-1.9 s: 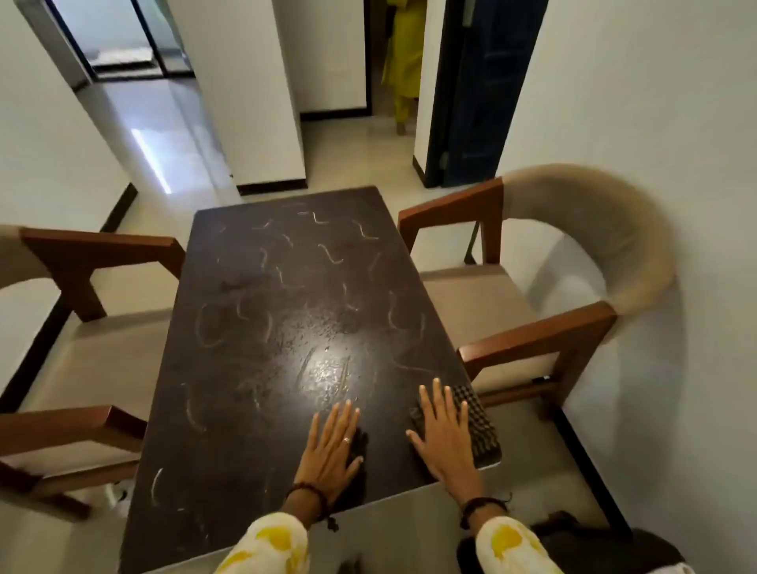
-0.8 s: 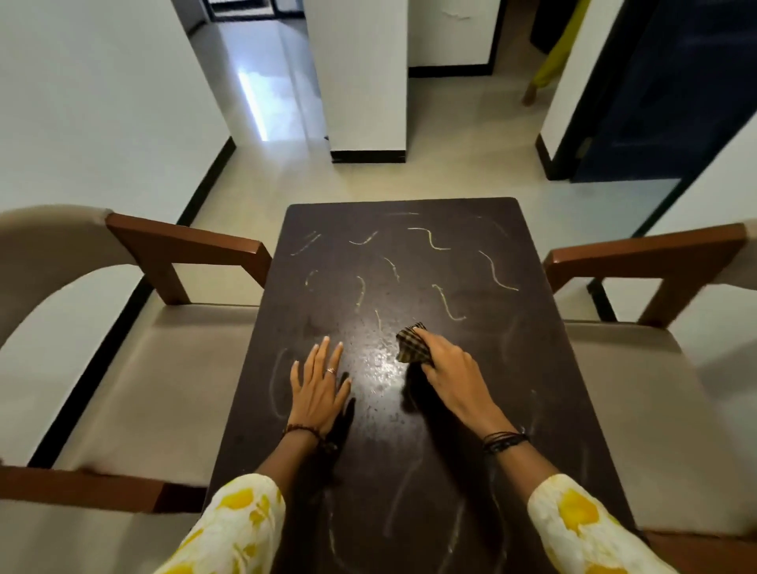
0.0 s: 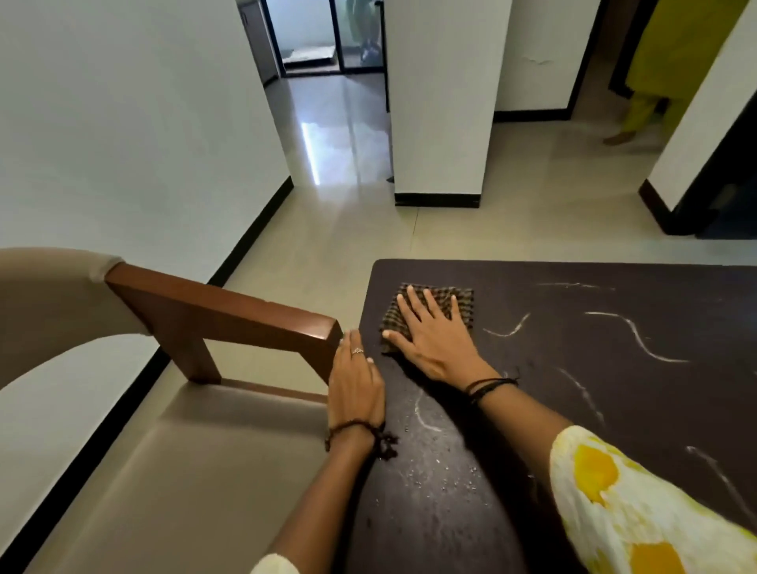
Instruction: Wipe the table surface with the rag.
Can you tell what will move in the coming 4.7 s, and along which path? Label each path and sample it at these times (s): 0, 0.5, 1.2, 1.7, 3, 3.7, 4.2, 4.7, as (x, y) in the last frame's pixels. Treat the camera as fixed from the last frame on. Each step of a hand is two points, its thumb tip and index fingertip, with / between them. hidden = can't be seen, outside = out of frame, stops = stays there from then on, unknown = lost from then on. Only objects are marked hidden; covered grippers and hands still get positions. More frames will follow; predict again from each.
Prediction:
brown checkered rag: (429, 310) (394, 266) (446, 273) (410, 290) (600, 306) (699, 324) (578, 273) (635, 314)
left hand: (366, 354)/(354, 322) (368, 354)/(353, 324) (387, 354)/(377, 320) (395, 349)/(351, 302) (388, 354)/(381, 326) (560, 349)/(533, 313) (562, 348)/(527, 310) (559, 348)/(527, 310)
right hand: (388, 332)/(401, 294) (361, 282)/(366, 255) (413, 287)/(420, 256) (369, 307)/(379, 273) (553, 314)/(564, 282) (646, 328)/(653, 294) (547, 289)/(544, 258) (592, 324)/(594, 287)

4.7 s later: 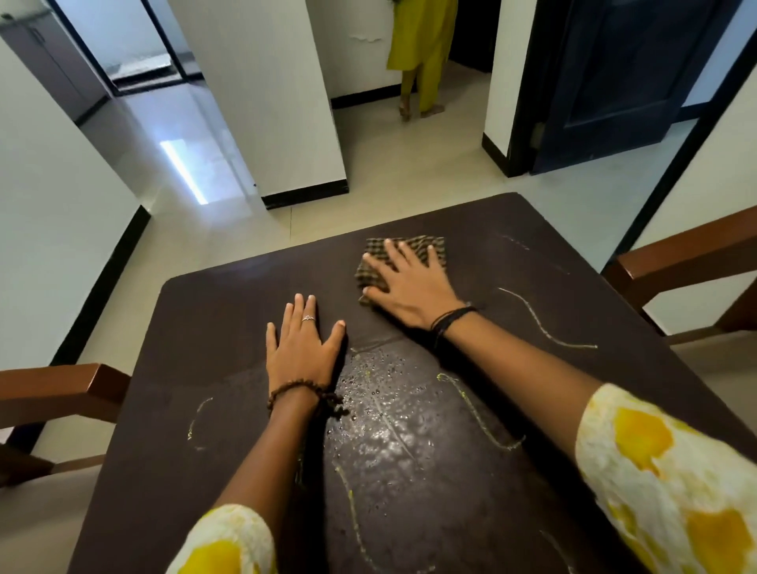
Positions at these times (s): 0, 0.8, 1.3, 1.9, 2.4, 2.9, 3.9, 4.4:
brown checkered rag: (402, 264) (533, 239) (489, 202) (551, 263) (455, 220) (322, 277) (147, 355) (171, 389)
left hand: (339, 318)/(308, 289) (459, 291)/(438, 263) (463, 290)/(438, 260) (423, 295)/(407, 270) (298, 352)/(268, 312) (224, 364)/(204, 331) (115, 429)/(67, 421) (142, 471)/(98, 435)
right hand: (365, 285)/(367, 249) (494, 252)/(496, 218) (458, 216)/(459, 189) (509, 281)/(511, 243) (412, 233)/(425, 207) (294, 305)/(288, 272) (103, 401)/(99, 358) (129, 439)/(120, 391)

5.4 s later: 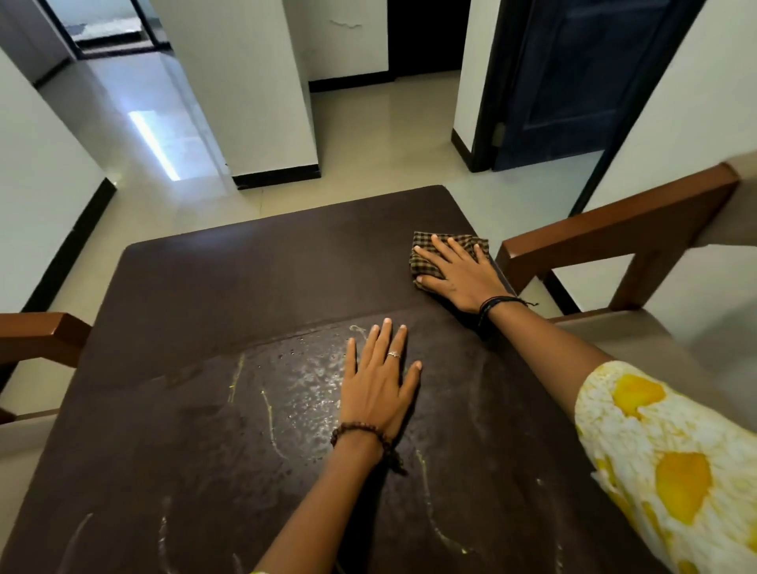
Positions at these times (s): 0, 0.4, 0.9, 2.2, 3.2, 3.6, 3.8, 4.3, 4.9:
brown checkered rag: (450, 259) (493, 301) (482, 273) (320, 284) (96, 381) (93, 374) (86, 406) (137, 376) (211, 365)
left hand: (418, 361)/(402, 317) (419, 363)/(401, 318) (390, 361)/(375, 324) (128, 469)/(119, 454) (73, 478)/(25, 470) (60, 472)/(7, 467) (55, 474)/(2, 465) (54, 471)/(30, 456) (70, 465)/(30, 449)
right hand: (420, 276)/(417, 244) (463, 324)/(457, 284) (448, 286)/(453, 252) (280, 294)/(298, 262) (50, 427)/(45, 384) (44, 421)/(45, 377) (31, 465)/(29, 414) (91, 422)/(87, 375) (160, 403)/(166, 356)

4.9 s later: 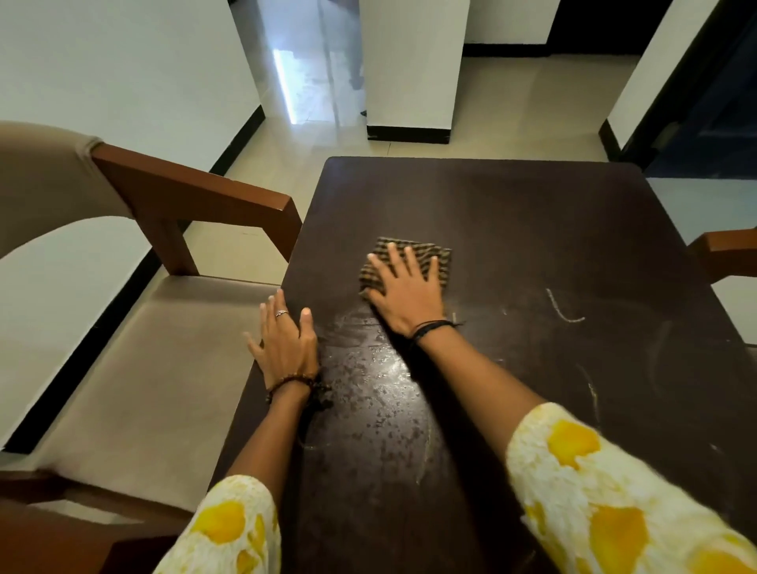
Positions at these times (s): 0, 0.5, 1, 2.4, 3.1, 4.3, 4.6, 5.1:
brown checkered rag: (406, 269) (556, 274) (542, 288) (732, 362) (494, 309) (306, 291) (295, 324) (354, 323)
left hand: (303, 307)/(276, 288) (470, 329)/(450, 290) (501, 343)/(480, 307) (514, 349)/(522, 325) (402, 377)/(408, 348) (255, 385)/(254, 358) (238, 385)/(244, 356) (279, 392)/(274, 367)
right hand: (365, 285)/(371, 252) (522, 290)/(521, 254) (503, 303)/(500, 267) (675, 368)/(687, 326) (453, 325)/(452, 285) (264, 309)/(270, 273) (256, 352)/(260, 311) (324, 347)/(318, 305)

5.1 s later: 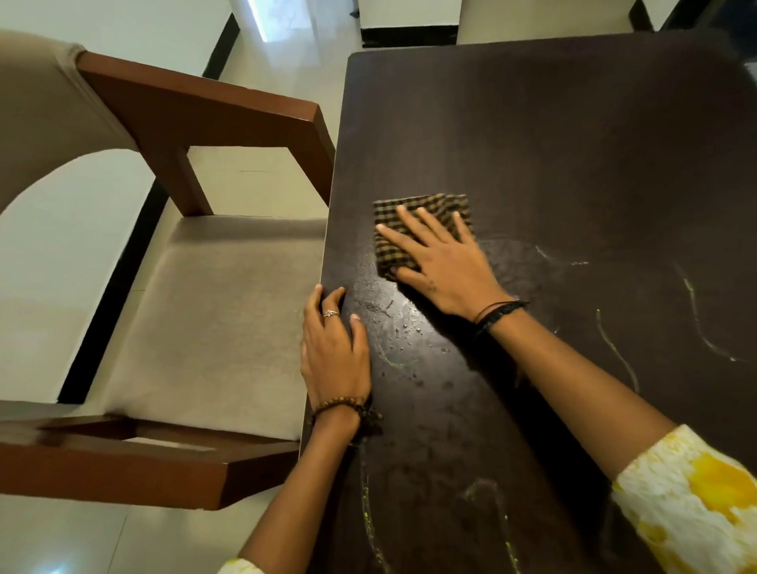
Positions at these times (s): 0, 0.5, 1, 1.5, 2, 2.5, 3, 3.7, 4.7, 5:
brown checkered rag: (422, 234) (503, 227) (599, 220) (607, 241) outside outside outside (608, 238) (403, 211) (355, 247)
left hand: (353, 312)/(342, 289) (352, 313)/(341, 288) (560, 330)/(532, 281) (576, 336)/(531, 289) (646, 340)/(629, 299) (717, 356)/(691, 311) (646, 332)/(655, 278) (418, 334)/(409, 290) (362, 363)/(336, 326) (332, 357)/(311, 318)
right hand: (393, 263)/(380, 218) (452, 249)/(453, 203) (565, 246)/(553, 202) (565, 265)/(551, 226) (751, 251)/(746, 205) outside outside (561, 260)/(585, 206) (372, 232)/(383, 187) (322, 275)/(320, 228)

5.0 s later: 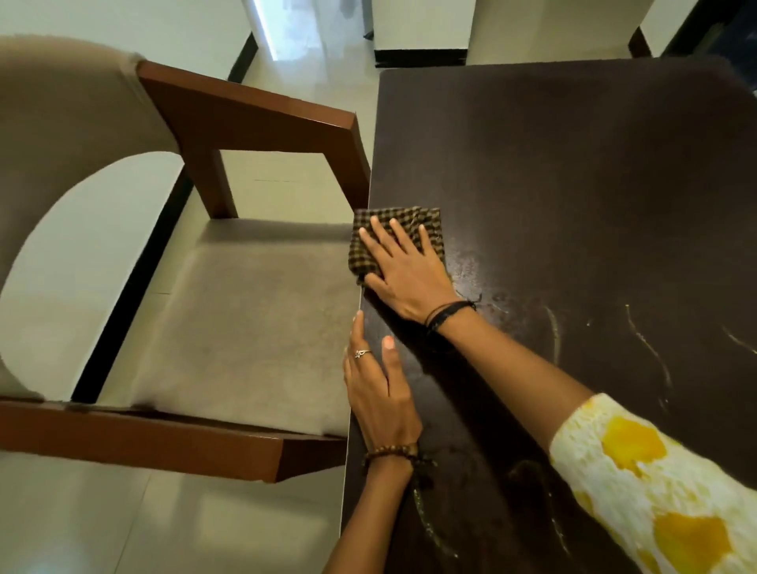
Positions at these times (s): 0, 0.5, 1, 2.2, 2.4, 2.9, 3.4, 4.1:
brown checkered rag: (396, 243) (435, 346) (485, 292) (672, 317) (566, 319) (701, 314) (618, 338) outside
left hand: (388, 338)/(361, 305) (402, 383)/(366, 342) (434, 389)/(378, 338) (427, 386)/(384, 343) (425, 385)/(384, 343) (424, 385)/(385, 343) (582, 395)/(561, 341) (676, 408)/(641, 360)
right hand: (366, 268)/(364, 225) (406, 395)/(389, 333) (453, 320)/(449, 268) (618, 336)/(629, 284) (523, 346)/(513, 294) (658, 346)/(665, 287) (591, 375)/(576, 315) outside

